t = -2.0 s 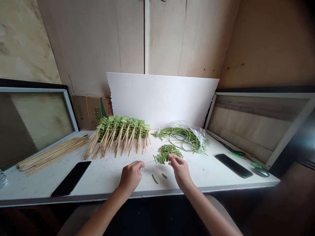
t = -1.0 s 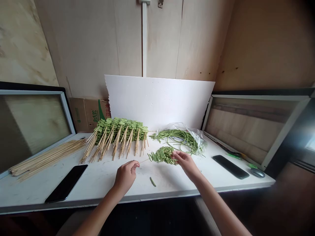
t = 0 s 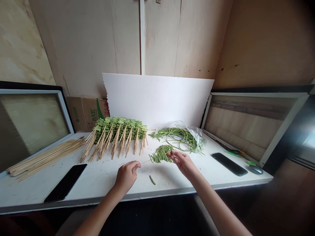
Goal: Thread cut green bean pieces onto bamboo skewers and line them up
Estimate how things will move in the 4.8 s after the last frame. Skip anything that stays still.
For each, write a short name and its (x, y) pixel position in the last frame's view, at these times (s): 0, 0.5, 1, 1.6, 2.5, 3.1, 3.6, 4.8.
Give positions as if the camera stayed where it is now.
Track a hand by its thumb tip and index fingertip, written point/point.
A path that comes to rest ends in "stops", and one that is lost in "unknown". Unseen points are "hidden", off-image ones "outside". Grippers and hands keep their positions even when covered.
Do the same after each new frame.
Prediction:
curved green bean piece: (152, 180) (152, 180) (152, 180) (152, 180) (172, 155) (169, 155) (169, 156) hidden
right hand: (174, 150)/(170, 153) (173, 152)/(171, 154) (171, 154)/(169, 156) (166, 155)/(164, 153) (174, 150)/(171, 152) (173, 151)/(170, 153) (172, 151)/(169, 152) (168, 153)/(166, 153)

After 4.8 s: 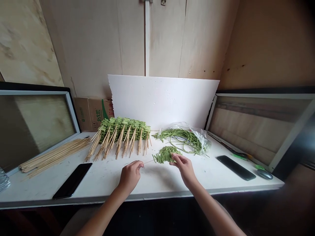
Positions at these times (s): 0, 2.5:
right hand: (173, 155)/(171, 155) (181, 159)/(176, 160)

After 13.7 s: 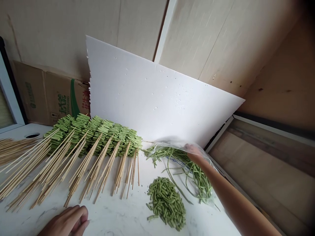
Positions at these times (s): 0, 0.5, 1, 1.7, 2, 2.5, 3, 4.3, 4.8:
whole long green bean: hidden hidden hidden (216, 111) (210, 146) outside outside hidden hidden

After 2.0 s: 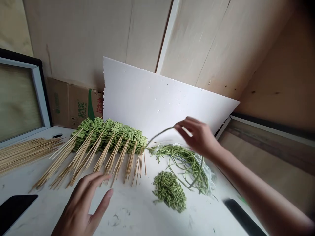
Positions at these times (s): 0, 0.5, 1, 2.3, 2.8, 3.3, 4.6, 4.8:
whole long green bean: (197, 136) (157, 209) (129, 227) outside outside outside outside outside
left hand: (109, 193)/(110, 177) (111, 214)/(120, 218) (98, 213)/(99, 215) outside outside outside outside outside/(149, 224)
right hand: (176, 128)/(174, 130) (134, 219)/(134, 207) outside outside outside outside (180, 185)/(177, 186) unknown

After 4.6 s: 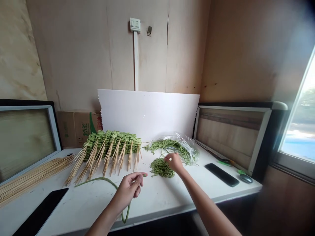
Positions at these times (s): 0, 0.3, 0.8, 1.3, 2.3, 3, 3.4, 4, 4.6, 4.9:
whole long green bean: (117, 188) (116, 185) (118, 183) (118, 185) (121, 187) (122, 185) (121, 183) (120, 182) (118, 183) (118, 183)
left hand: (145, 173)/(147, 177) (141, 173)/(144, 174) (150, 177)/(147, 169) (151, 181)/(150, 182) (152, 188)/(148, 201) (151, 184)/(149, 198) (148, 179)/(149, 176) (150, 183)/(149, 182) (149, 183)/(150, 189) (149, 185)/(148, 194)

